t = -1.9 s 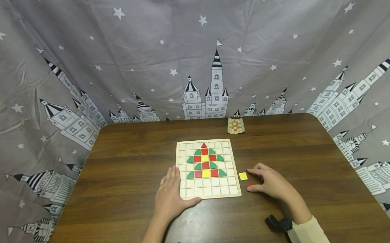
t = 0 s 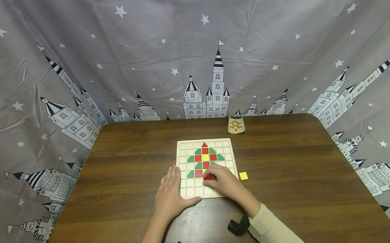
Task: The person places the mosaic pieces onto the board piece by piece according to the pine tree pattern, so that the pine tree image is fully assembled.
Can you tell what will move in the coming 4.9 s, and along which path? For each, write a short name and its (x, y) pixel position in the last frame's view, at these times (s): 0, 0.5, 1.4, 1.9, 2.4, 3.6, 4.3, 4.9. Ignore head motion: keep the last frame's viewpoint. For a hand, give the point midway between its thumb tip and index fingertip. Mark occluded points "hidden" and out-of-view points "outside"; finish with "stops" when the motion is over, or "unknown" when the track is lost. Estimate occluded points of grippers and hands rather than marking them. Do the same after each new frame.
yellow square mosaic tile: (244, 175) (244, 175) (244, 175) (244, 175) (244, 175) (244, 174) (209, 185) hidden
right hand: (196, 180) (196, 181) (196, 183) (202, 179) (234, 170) (233, 173) (201, 185) unknown

